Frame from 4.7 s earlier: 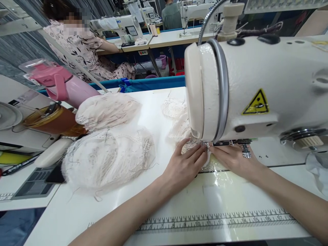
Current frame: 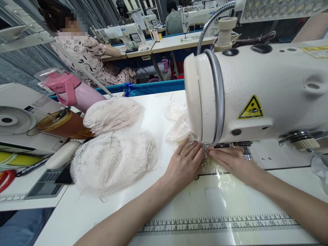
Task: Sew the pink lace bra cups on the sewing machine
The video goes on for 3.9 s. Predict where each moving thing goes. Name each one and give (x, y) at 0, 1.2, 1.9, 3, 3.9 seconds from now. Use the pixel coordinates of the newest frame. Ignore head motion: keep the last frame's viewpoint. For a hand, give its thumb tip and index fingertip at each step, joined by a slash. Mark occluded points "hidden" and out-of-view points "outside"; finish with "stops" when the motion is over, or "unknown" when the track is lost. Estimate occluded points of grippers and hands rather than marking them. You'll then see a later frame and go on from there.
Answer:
pink lace bra cup: (195, 148) (192, 146) (192, 144) (182, 138) (182, 138)
pink lace bra cup: (115, 161) (115, 161) (115, 161) (97, 171) outside
left hand: (200, 158)/(205, 151) (203, 158)/(205, 149) (202, 156)/(204, 148) (157, 156)/(156, 143) unknown
right hand: (218, 154)/(207, 157) (215, 154)/(210, 151) (211, 160)/(207, 148) (230, 155)/(216, 159) (227, 150)/(221, 151)

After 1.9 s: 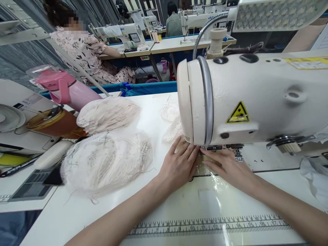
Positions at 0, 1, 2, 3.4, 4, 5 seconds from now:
pink lace bra cup: (188, 146) (176, 140) stops
pink lace bra cup: (107, 163) (90, 171) outside (199, 177) (200, 183) (198, 186)
left hand: (197, 158)/(200, 150) (152, 157)/(152, 144) unknown
right hand: (206, 162)/(202, 150) (224, 158)/(211, 161) (221, 152)/(216, 154) (214, 156)/(203, 149) (224, 157)/(213, 160) (208, 159)/(210, 163)

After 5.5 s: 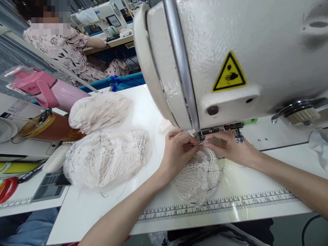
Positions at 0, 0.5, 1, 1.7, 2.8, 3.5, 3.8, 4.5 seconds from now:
pink lace bra cup: (197, 172) (197, 173) (197, 172) (197, 168) (195, 162) (195, 161) (195, 163) (195, 149)
left hand: (203, 143)/(199, 148) (203, 141)/(201, 145) (200, 140)/(201, 143) (198, 135)/(197, 140) (194, 132)/(194, 136) (193, 132)/(193, 130) (195, 139)/(196, 141) (183, 171)/(187, 172)
right hand: (206, 144)/(207, 144) (207, 142)/(207, 146) (213, 136)/(209, 137) (217, 142)/(207, 137) (219, 141)/(206, 133) (221, 141)/(206, 137) (225, 140)/(215, 145) (217, 158)/(212, 159)

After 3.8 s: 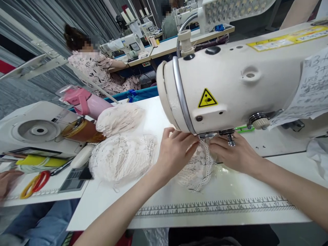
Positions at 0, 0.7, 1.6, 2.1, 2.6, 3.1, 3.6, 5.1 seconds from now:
pink lace bra cup: (195, 165) (195, 152) (193, 150) (195, 151) (193, 150) (192, 148) (193, 148) (190, 145)
left hand: (196, 143)/(196, 145) (183, 169)/(187, 170) (201, 165)/(199, 165) (197, 164)/(198, 166) (194, 162)/(198, 165) (196, 164)/(202, 160) (196, 161)/(201, 159) (189, 157)/(196, 155)
right hand: (222, 145)/(213, 150) (215, 161)/(211, 162) (211, 162)/(207, 163) (213, 164)/(206, 159) (214, 159)/(206, 160) (213, 158)/(203, 160) (212, 156)/(205, 157) (207, 155)/(200, 155)

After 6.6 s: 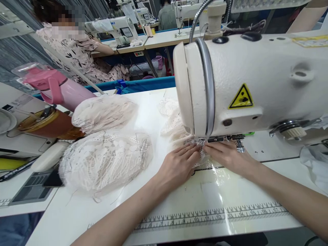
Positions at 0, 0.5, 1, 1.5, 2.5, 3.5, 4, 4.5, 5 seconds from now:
pink lace bra cup: (191, 147) (188, 145) (189, 146) (190, 145) (188, 144) (186, 140) (187, 141) (186, 139) (187, 141)
left hand: (194, 159)/(202, 156) (191, 161)/(200, 154) (196, 160)/(200, 149) (199, 162)/(203, 147) (193, 161)/(201, 152) (197, 157)/(201, 146) (200, 156)/(203, 146) stops
right hand: (217, 150)/(205, 149) (208, 157)/(202, 158) (211, 156)/(205, 157) (216, 152)/(207, 153) (214, 153)/(203, 152) (210, 153)/(202, 152) (214, 148)/(206, 149) (214, 148)/(201, 146) (211, 152)/(206, 147)

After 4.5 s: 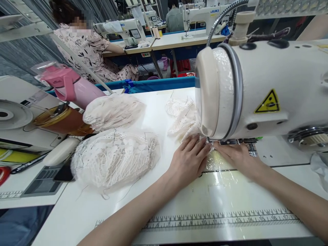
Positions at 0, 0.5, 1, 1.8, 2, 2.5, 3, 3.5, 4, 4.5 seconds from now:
pink lace bra cup: (195, 139) (196, 142) (195, 140) (191, 138) (193, 132) (189, 128) stops
pink lace bra cup: (116, 159) (116, 159) (116, 159) (116, 159) (116, 159) (111, 163) (206, 190) (202, 172) (201, 164) (201, 163)
left hand: (207, 157)/(211, 146) (208, 158)/(211, 149) (208, 156)/(208, 146) (206, 155)/(205, 144) (205, 138)/(201, 129) (142, 155)/(131, 139) (224, 221)/(223, 202) (208, 172)/(212, 155) (209, 159)/(212, 147) (209, 159)/(213, 147)
right hand: (222, 150)/(209, 147) (219, 154)/(214, 149) (214, 157)/(210, 146) (224, 148)/(217, 145) (237, 154)/(216, 149) (240, 152)/(217, 150) (225, 151)/(216, 145) (225, 158)/(214, 161) (225, 154)/(210, 150) (226, 154)/(212, 150)

